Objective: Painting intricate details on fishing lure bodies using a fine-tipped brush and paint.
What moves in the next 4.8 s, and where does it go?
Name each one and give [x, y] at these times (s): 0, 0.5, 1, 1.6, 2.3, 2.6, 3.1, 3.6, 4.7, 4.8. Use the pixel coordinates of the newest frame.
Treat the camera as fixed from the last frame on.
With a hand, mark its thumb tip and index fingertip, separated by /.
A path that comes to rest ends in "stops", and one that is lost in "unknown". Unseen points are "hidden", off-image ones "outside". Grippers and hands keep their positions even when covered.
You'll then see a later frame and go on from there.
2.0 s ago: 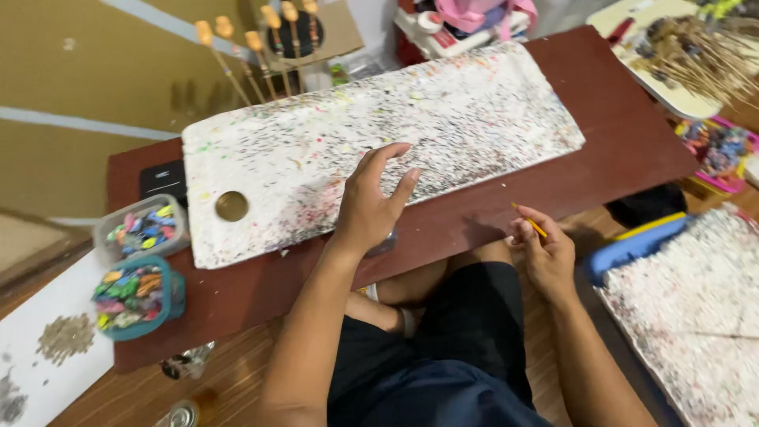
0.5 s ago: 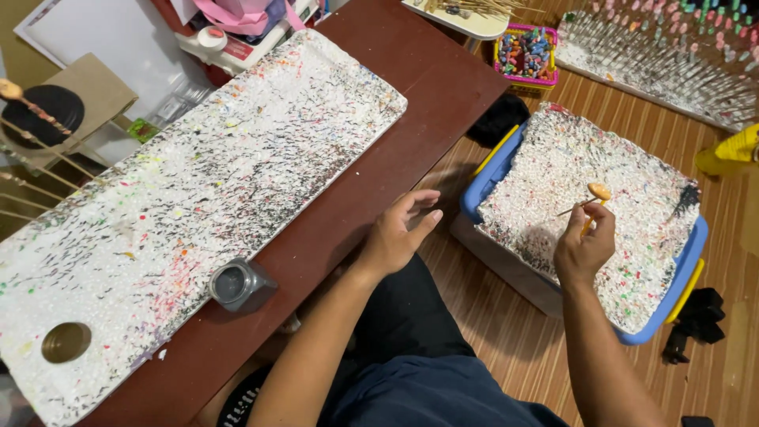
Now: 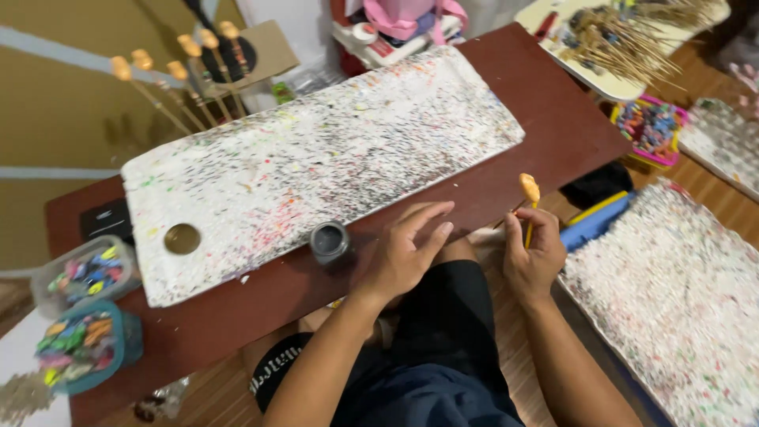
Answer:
yellow fine-tipped paintbrush: [529, 232] [358, 237] [343, 231] [348, 236] [336, 241] [330, 242] [330, 243] [353, 235] [331, 267] [332, 272]
orange lure body on a stick: [529, 187] [262, 228] [165, 264] [211, 255] [223, 262] [215, 267] [214, 263] [223, 287] [233, 306] [229, 309]
left hand: [451, 229]/[452, 206] [326, 236]/[326, 219] [240, 259]/[259, 244] [261, 260]/[281, 249] [270, 264]/[290, 254] [266, 266]/[288, 255] [266, 266]/[284, 253] [276, 276]/[298, 270] [292, 290]/[311, 287] [290, 290]/[310, 287]
right hand: [506, 216]/[517, 213] [336, 247]/[338, 235] [338, 230]/[323, 235] [348, 236]/[341, 235] [336, 244]/[330, 241] [329, 248]/[325, 243] [328, 251]/[322, 246] [357, 225]/[351, 229] [313, 273]/[312, 274] [310, 275]/[310, 278]

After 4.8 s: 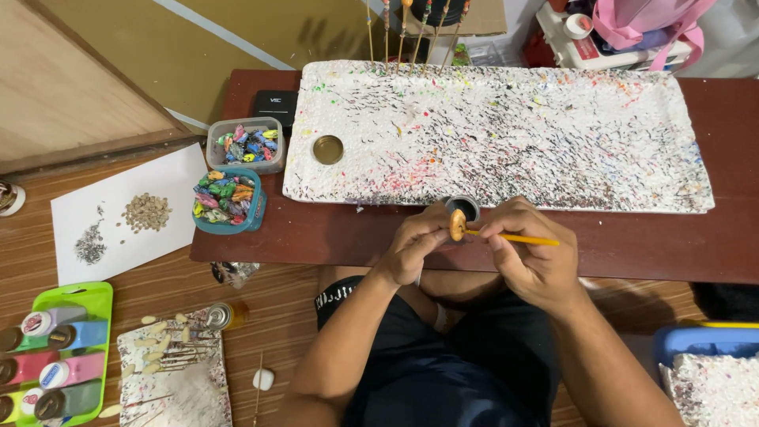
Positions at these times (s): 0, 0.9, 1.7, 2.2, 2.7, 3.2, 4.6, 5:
yellow fine-tipped paintbrush: [512, 237] [512, 237] [516, 234] [518, 232] [517, 248] [512, 250] [492, 207] [486, 208]
orange lure body on a stick: [457, 224] [459, 227] [461, 228] [462, 231] [463, 228] [460, 229] [415, 169] [411, 169]
left hand: [446, 234]/[461, 240] [449, 235]/[462, 244] [452, 238]/[464, 247] [454, 239]/[468, 244] [448, 238]/[462, 242] [447, 237]/[459, 243] [413, 197]/[429, 189] [411, 198]/[426, 185]
right hand: [490, 230]/[485, 232] [489, 229]/[484, 231] [494, 227]/[488, 228] [496, 224]/[491, 224] [497, 243]/[490, 242] [488, 243]/[482, 243] [491, 210]/[487, 206] [486, 211]/[480, 205]

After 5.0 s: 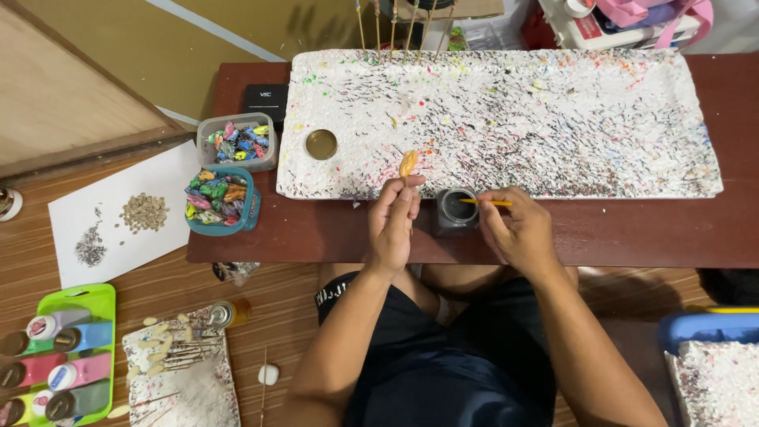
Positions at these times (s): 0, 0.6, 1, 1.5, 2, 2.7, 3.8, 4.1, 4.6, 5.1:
yellow fine-tipped paintbrush: [485, 202] [479, 202] [493, 197] [544, 204] [511, 215] [508, 216] [510, 216] [511, 217] [501, 227] [534, 201]
orange lure body on a stick: [408, 164] [409, 161] [414, 163] [451, 184] [459, 191] [463, 193] [462, 194] [462, 194] [461, 192] [413, 163]
left hand: [408, 193]/[423, 180] [410, 191]/[424, 176] [419, 196]/[433, 181] [466, 214]/[478, 204] [478, 222]/[490, 216] [479, 226]/[490, 227] [480, 225]/[492, 222] [479, 227]/[489, 225] [478, 227]/[491, 220] [417, 194]/[432, 183]
right hand: [486, 205]/[480, 199] [477, 208]/[474, 200] [495, 203]/[489, 197] [552, 206]/[530, 192] [496, 212]/[494, 207] [495, 209]/[489, 207] [498, 210]/[491, 209] [498, 212]/[492, 212] [484, 221]/[479, 219] [538, 199]/[519, 192]

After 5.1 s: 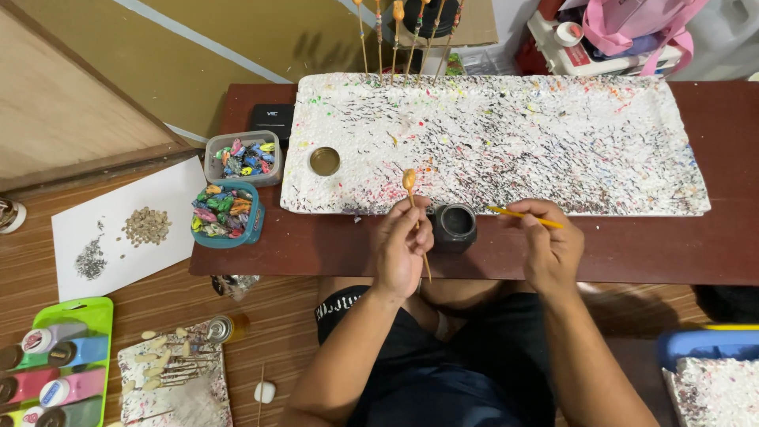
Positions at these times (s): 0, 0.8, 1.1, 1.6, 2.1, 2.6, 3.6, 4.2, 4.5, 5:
yellow fine-tipped paintbrush: [525, 217] [479, 222] [475, 222] [509, 216] [537, 233] [505, 239] [502, 237] [516, 228] [497, 238] [493, 242]
orange lure body on a stick: [409, 180] [403, 182] [408, 181] [423, 185] [448, 214] [454, 218] stops
left hand: [413, 210]/[428, 199] [407, 211]/[423, 196] [410, 212]/[428, 195] [426, 214]/[443, 200] [471, 234]/[480, 223] [478, 237]/[488, 231] [478, 235]/[490, 233] [482, 239]/[492, 234] [479, 239]/[489, 232] [477, 236]/[487, 234]
right hand: [530, 215]/[512, 208] [476, 223]/[471, 217] [472, 227]/[469, 221] [513, 215]/[506, 211] [546, 236]/[526, 221] [489, 234]/[490, 231] [487, 229]/[484, 228] [502, 220]/[496, 219] [482, 229]/[480, 230] [475, 232]/[473, 230]

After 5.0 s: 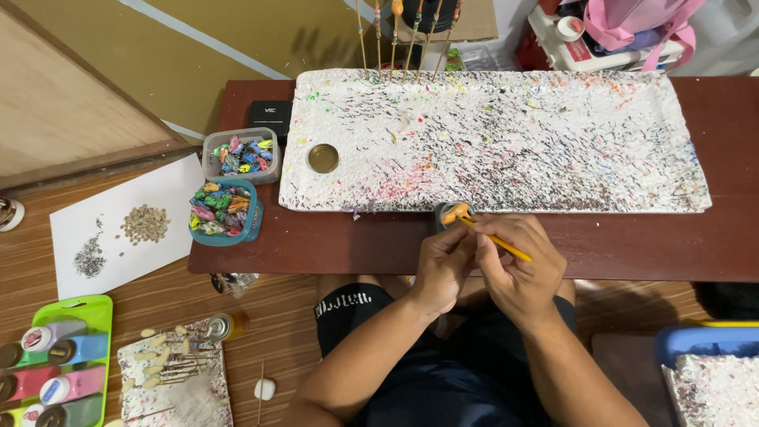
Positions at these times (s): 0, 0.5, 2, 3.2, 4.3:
yellow fine-tipped paintbrush: [496, 240] [486, 251] [496, 112] [471, 66] hidden
orange lure body on a stick: [455, 213] [451, 208] [508, 46] [487, 6] [469, 10]
left hand: [479, 233]/[489, 231] [477, 230]/[487, 223] [427, 127]/[421, 115] [420, 124]/[416, 113] [419, 125]/[415, 114]
right hand: [477, 230]/[475, 228] [468, 242]/[463, 237] [481, 99]/[484, 96] [459, 49]/[462, 47] [448, 59]/[448, 58]

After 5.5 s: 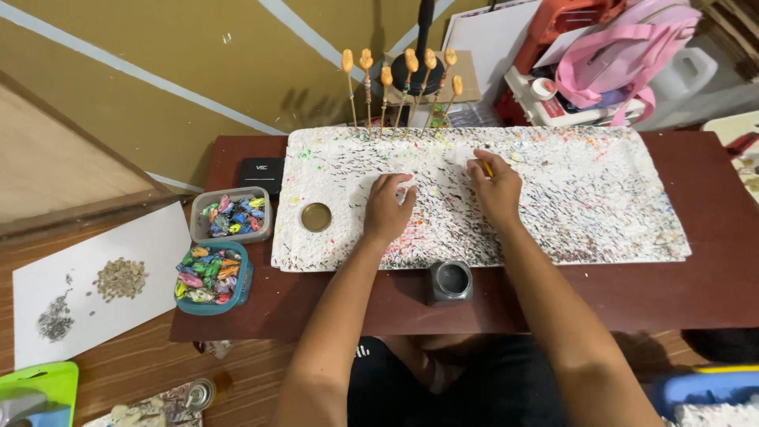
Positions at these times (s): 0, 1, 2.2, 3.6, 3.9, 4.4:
yellow fine-tipped paintbrush: [487, 168] outside outside [481, 293] [464, 293] [460, 293]
orange lure body on a stick: hidden outside outside [402, 260] [403, 269] [400, 272]
left hand: [415, 191]/[410, 179] [674, 325]/[666, 291] [733, 391]/[729, 361] [400, 265]/[420, 255] [401, 275]/[420, 265] [399, 281]/[416, 272]
right hand: [471, 168]/[476, 154] outside outside [481, 293]/[472, 286] [461, 298]/[458, 290] [458, 298]/[456, 290]

